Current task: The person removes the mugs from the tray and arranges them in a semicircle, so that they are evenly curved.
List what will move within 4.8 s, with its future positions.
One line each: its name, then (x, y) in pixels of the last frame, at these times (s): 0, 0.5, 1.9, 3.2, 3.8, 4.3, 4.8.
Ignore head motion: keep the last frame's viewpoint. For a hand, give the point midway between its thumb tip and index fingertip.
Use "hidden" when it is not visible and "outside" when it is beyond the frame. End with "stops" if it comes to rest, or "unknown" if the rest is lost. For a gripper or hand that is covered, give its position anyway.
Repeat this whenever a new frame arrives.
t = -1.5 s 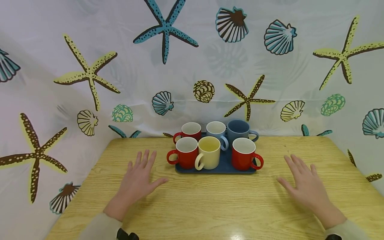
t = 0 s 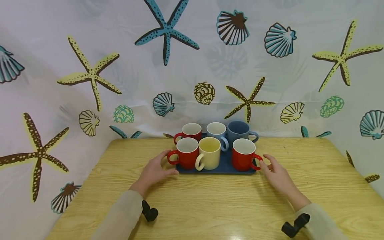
red mug with white interior: (243, 155) (243, 155) (246, 156) (258, 183) (261, 198) (266, 214) (271, 222)
right hand: (244, 154) (242, 156) (244, 158) (262, 182) (267, 194) (272, 206) (275, 214)

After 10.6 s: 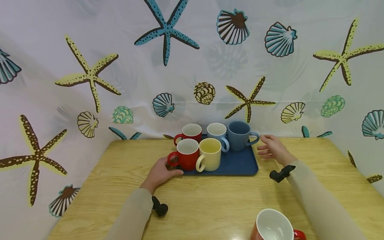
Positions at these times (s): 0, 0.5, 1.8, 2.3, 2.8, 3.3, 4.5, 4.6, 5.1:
large slate-blue mug: (238, 136) (238, 136) (239, 137) (239, 137) (242, 139) (244, 142) (247, 156) (247, 157) (249, 169)
right hand: (245, 134) (241, 129) (238, 133) (237, 136) (239, 138) (242, 141) (248, 155) (248, 157) (252, 168)

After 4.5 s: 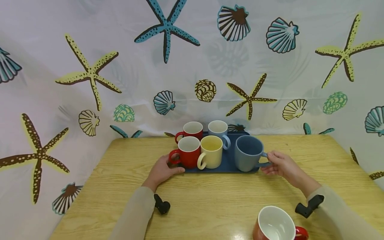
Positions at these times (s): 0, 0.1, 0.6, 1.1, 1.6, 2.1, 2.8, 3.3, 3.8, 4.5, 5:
large slate-blue mug: (248, 153) (249, 154) (250, 166) (256, 175) (260, 181) (261, 191) (260, 194) stops
right hand: (249, 153) (249, 155) (253, 165) (259, 174) (263, 182) (266, 191) (266, 196) (264, 192) (266, 177) (254, 161) (245, 152)

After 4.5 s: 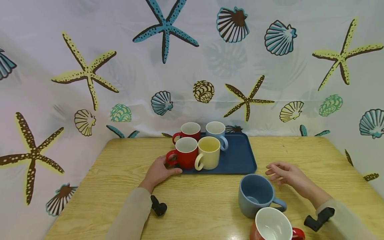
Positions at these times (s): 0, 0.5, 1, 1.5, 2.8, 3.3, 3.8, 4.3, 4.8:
light blue mug with white interior: (215, 132) (215, 132) (215, 132) (215, 132) (216, 133) (219, 134) (224, 138) (231, 141) (237, 146)
right hand: (251, 162) (242, 153) (234, 145) (226, 140) (211, 140) (215, 140) (221, 139) (229, 141) (235, 145)

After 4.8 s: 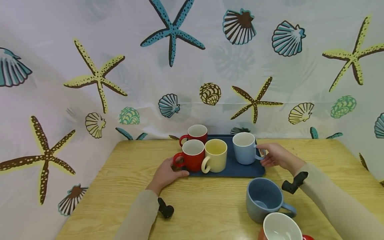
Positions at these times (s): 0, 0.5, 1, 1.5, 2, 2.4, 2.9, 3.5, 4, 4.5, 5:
light blue mug with white interior: (244, 148) (249, 152) (246, 161) (242, 170) (239, 178) (236, 184) stops
right hand: (242, 147) (249, 152) (249, 159) (244, 165) (242, 169) (240, 173) (239, 172) (247, 165) (248, 160) (243, 162) (241, 163)

